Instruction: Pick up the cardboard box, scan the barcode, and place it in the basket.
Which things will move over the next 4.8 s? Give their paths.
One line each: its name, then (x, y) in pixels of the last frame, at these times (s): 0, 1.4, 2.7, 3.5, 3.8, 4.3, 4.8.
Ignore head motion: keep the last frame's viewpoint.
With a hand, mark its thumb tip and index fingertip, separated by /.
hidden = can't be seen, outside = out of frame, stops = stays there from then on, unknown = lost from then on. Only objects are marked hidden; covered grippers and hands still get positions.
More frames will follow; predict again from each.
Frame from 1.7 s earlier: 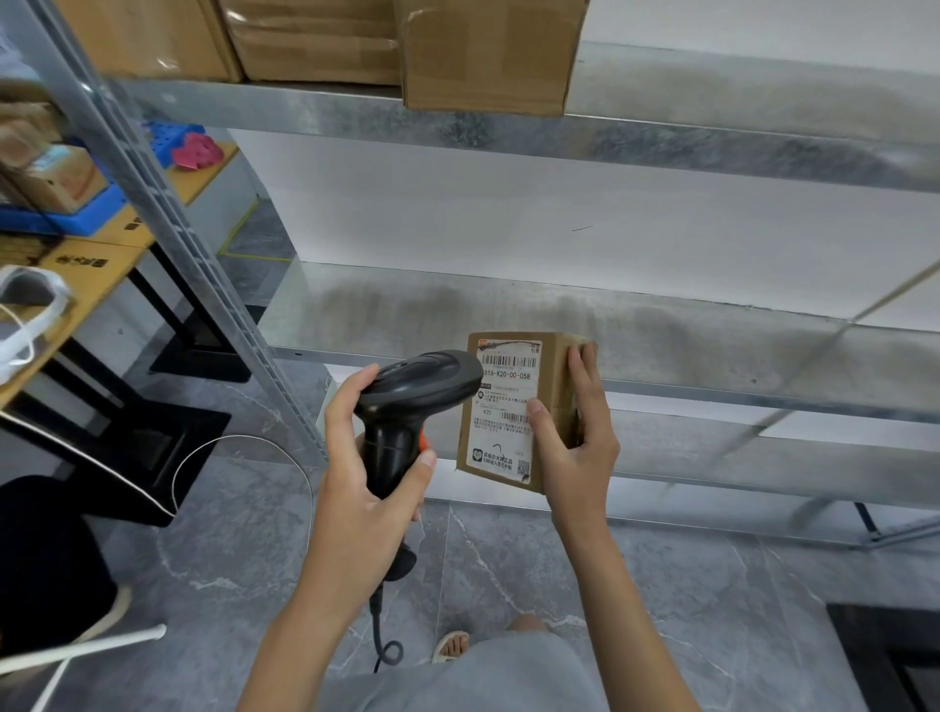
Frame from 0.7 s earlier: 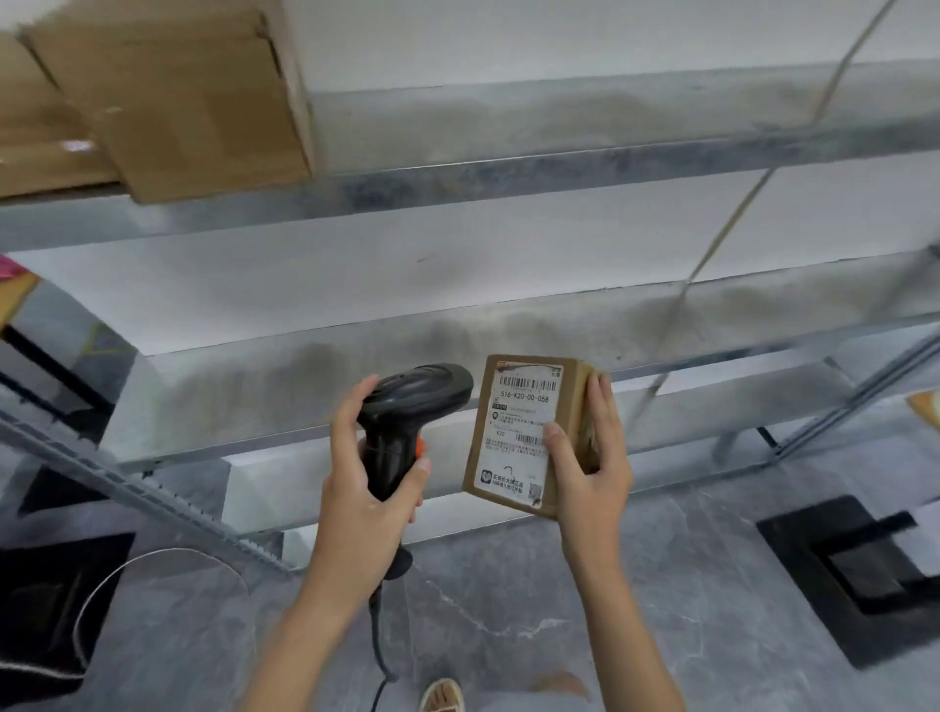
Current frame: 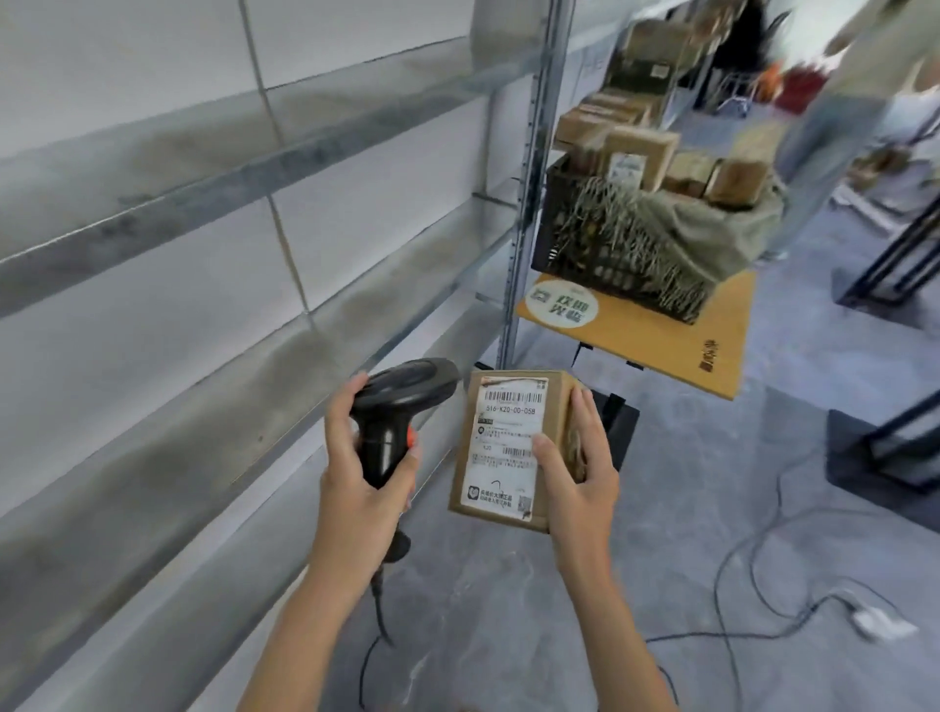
black handheld barcode scanner: (389, 418) (611, 184) (669, 124) (665, 124) (663, 127) (661, 121) (648, 106)
small cardboard box with white shipping label: (517, 448) (659, 239) (725, 156) (723, 162) (718, 158) (722, 151) (729, 147)
left hand: (418, 447)/(376, 378) (617, 205)/(612, 157) (668, 149)/(671, 102) (665, 149)/(668, 101) (663, 151)/(665, 103) (660, 145)/(662, 101) (648, 132)/(652, 80)
right hand: (535, 437)/(577, 389) (672, 246)/(709, 228) (723, 193)/(709, 150) (723, 194)/(707, 158) (712, 188)/(701, 155) (699, 179)/(703, 156) (686, 133)/(699, 122)

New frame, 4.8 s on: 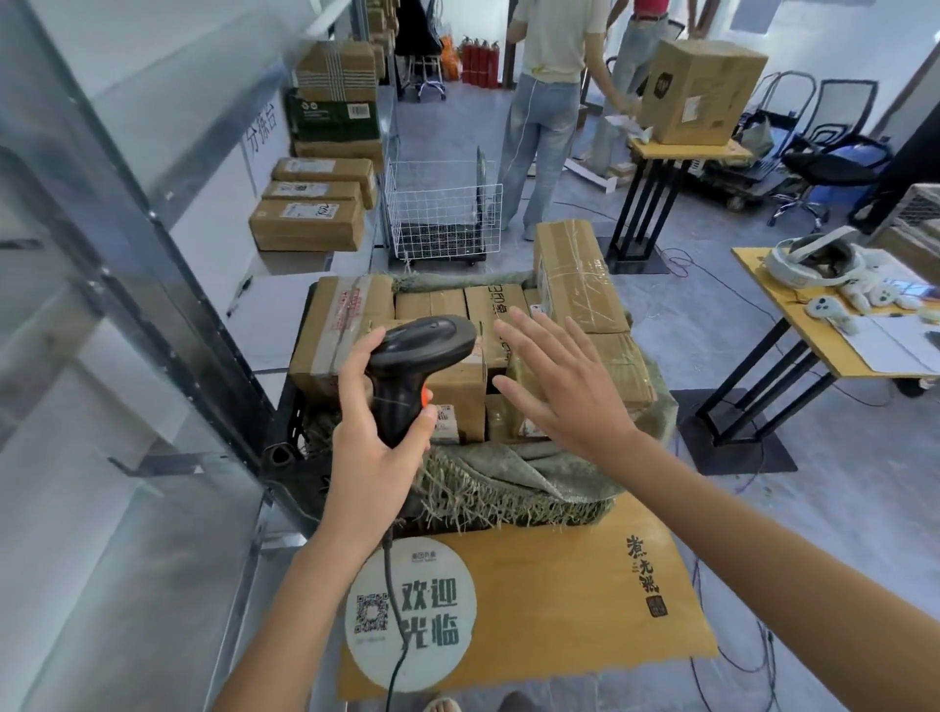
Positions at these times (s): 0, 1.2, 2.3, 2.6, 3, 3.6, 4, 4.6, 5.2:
right hand: (497, 375)/(500, 323) outside unknown

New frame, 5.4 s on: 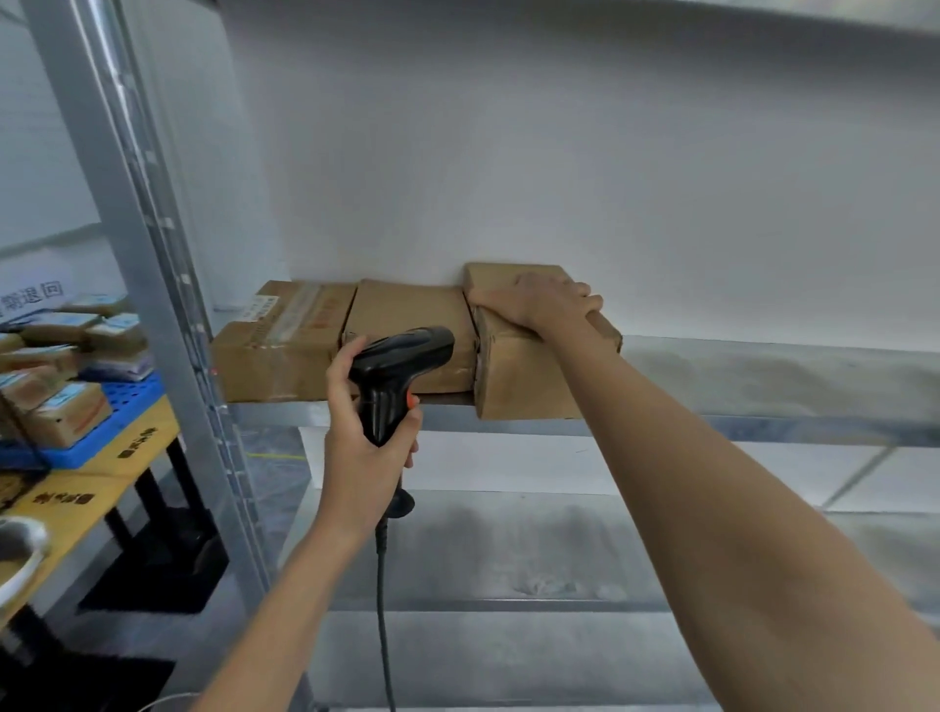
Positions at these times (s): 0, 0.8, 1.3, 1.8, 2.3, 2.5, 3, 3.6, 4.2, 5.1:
black handheld barcode scanner: (388, 380) (399, 541) (307, 694) outside outside outside outside outside outside (274, 687)
cardboard box with handwritten 7786 label: (536, 342) (571, 538) (477, 686) (464, 670) (467, 676) (467, 679) (460, 689) (442, 696) (439, 701) (441, 632)
left hand: (412, 410)/(366, 339) (422, 563)/(380, 507) outside/(293, 648) outside/(294, 689) outside/(306, 702) outside outside outside outside outside/(272, 656)
right hand: (470, 294)/(527, 290) (503, 540)/(578, 453) (484, 684)/(527, 610) (479, 670)/(514, 597) (485, 678)/(517, 601) (486, 683)/(519, 603) (477, 695)/(514, 612) (456, 703)/(498, 616) (451, 708)/(492, 626) (404, 581)/(410, 537)

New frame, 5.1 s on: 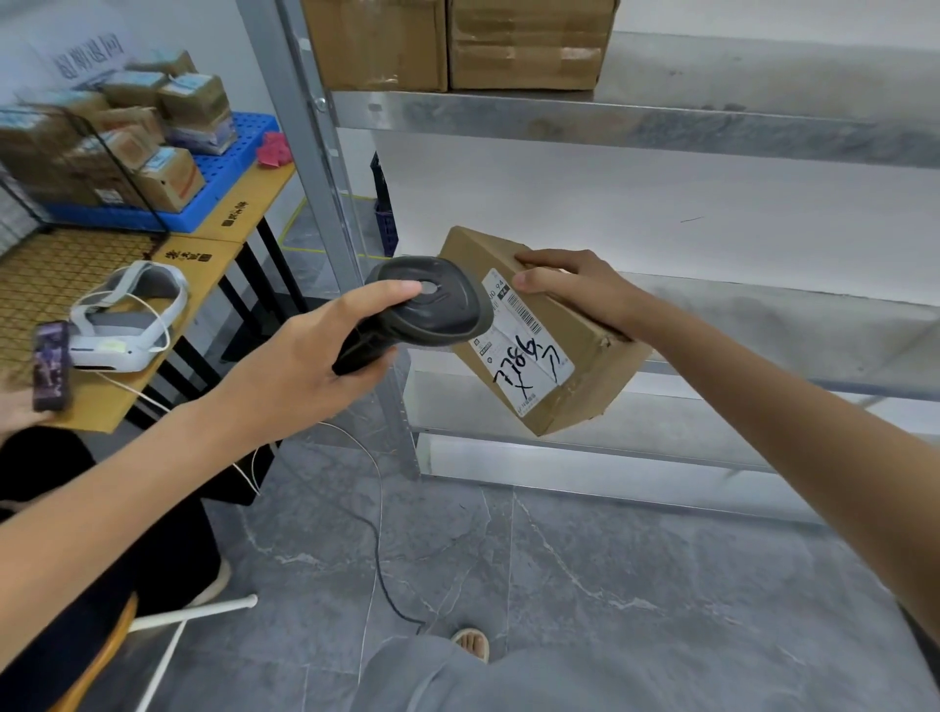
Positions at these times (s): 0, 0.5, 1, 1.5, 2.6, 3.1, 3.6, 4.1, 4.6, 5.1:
black handheld barcode scanner: (411, 314) (411, 312) (410, 317) (507, 304) outside outside outside outside outside outside
cardboard box with handwritten 7786 label: (540, 332) (540, 323) (536, 320) (585, 353) outside outside outside outside outside hidden
left hand: (391, 360)/(411, 279) (388, 364)/(408, 281) (387, 368)/(411, 285) (505, 351)/(514, 270) outside outside outside outside outside outside
right hand: (512, 276)/(513, 251) (510, 271)/(511, 247) (510, 272)/(507, 244) (577, 326)/(604, 291) outside outside outside outside unknown

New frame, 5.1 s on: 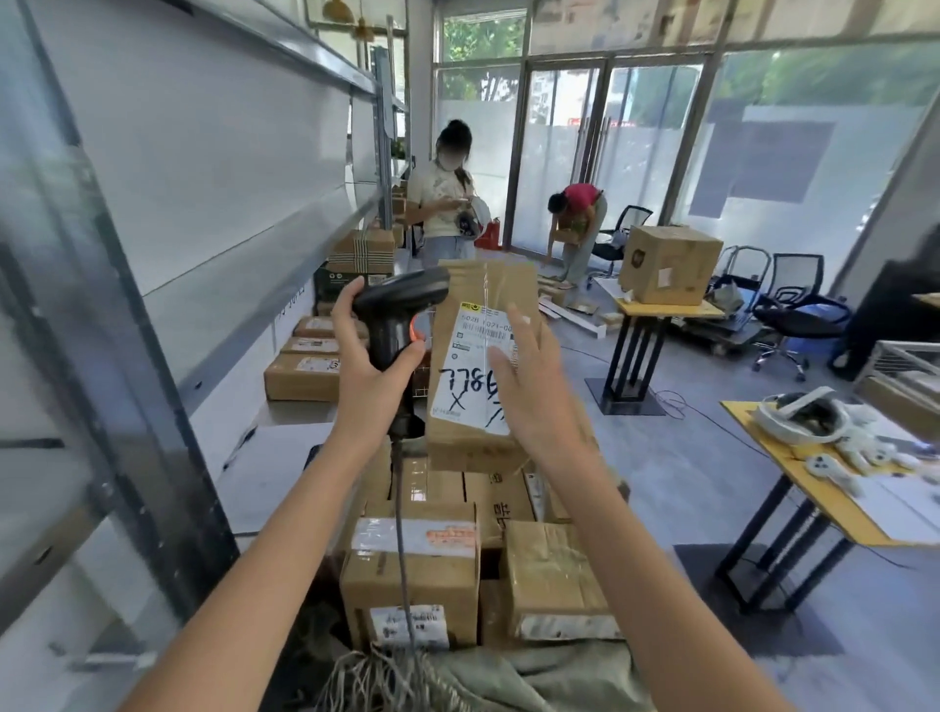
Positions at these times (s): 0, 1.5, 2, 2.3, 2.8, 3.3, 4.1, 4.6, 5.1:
black handheld barcode scanner: (394, 316) (378, 388) (393, 402) (390, 412) (317, 513) hidden hidden hidden hidden
cardboard box with handwritten 7786 label: (483, 364) (507, 437) (507, 433) (507, 433) (533, 441) hidden hidden hidden hidden
left hand: (420, 343)/(368, 280) (406, 412)/(363, 357) (421, 422)/(379, 369) (419, 431)/(372, 376) (355, 533)/(293, 465) unknown
right hand: (488, 346)/(510, 299) (459, 430)/(506, 394) (459, 427)/(504, 392) (462, 420)/(504, 389) (394, 454)/(410, 401) outside unknown

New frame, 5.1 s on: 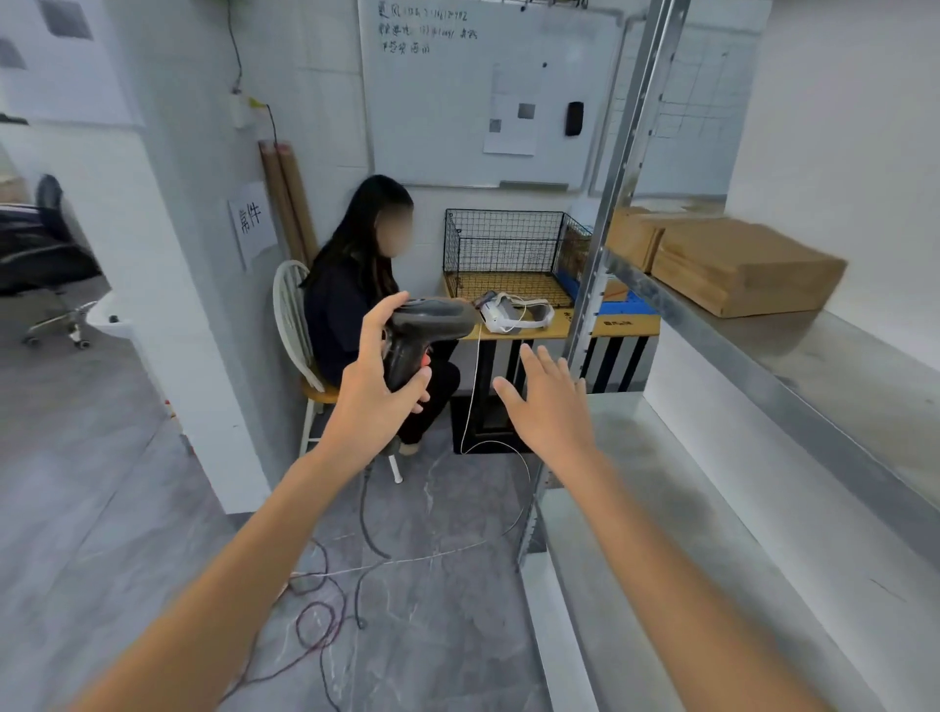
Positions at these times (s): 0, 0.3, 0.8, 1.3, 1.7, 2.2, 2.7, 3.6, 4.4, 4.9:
black handheld barcode scanner: (417, 335) (460, 298) (544, 224) (597, 222) (600, 237) (594, 252) (555, 290) (528, 372) (521, 371) (525, 363)
flat plain taped cardboard box: (746, 267) (746, 267) (746, 267) (740, 276) (715, 295) (717, 294) (606, 348) (557, 441) (547, 439) (561, 442)
left hand: (425, 369)/(407, 289) (467, 325)/(451, 260) (549, 250)/(541, 196) (601, 247)/(595, 191) (605, 263)/(598, 209) (601, 273)/(595, 222) (557, 305)/(554, 267) (526, 390)/(534, 353) (523, 393)/(526, 348) (524, 381)/(533, 344)
right hand: (499, 375)/(528, 341) (516, 332)/(540, 303) (588, 230)/(621, 206) (675, 212)/(734, 233) (640, 245)/(705, 246) (632, 259)/(722, 234) (539, 312)/(607, 298) (511, 377)/(572, 389) (528, 411)/(586, 416) (520, 407)/(594, 417)

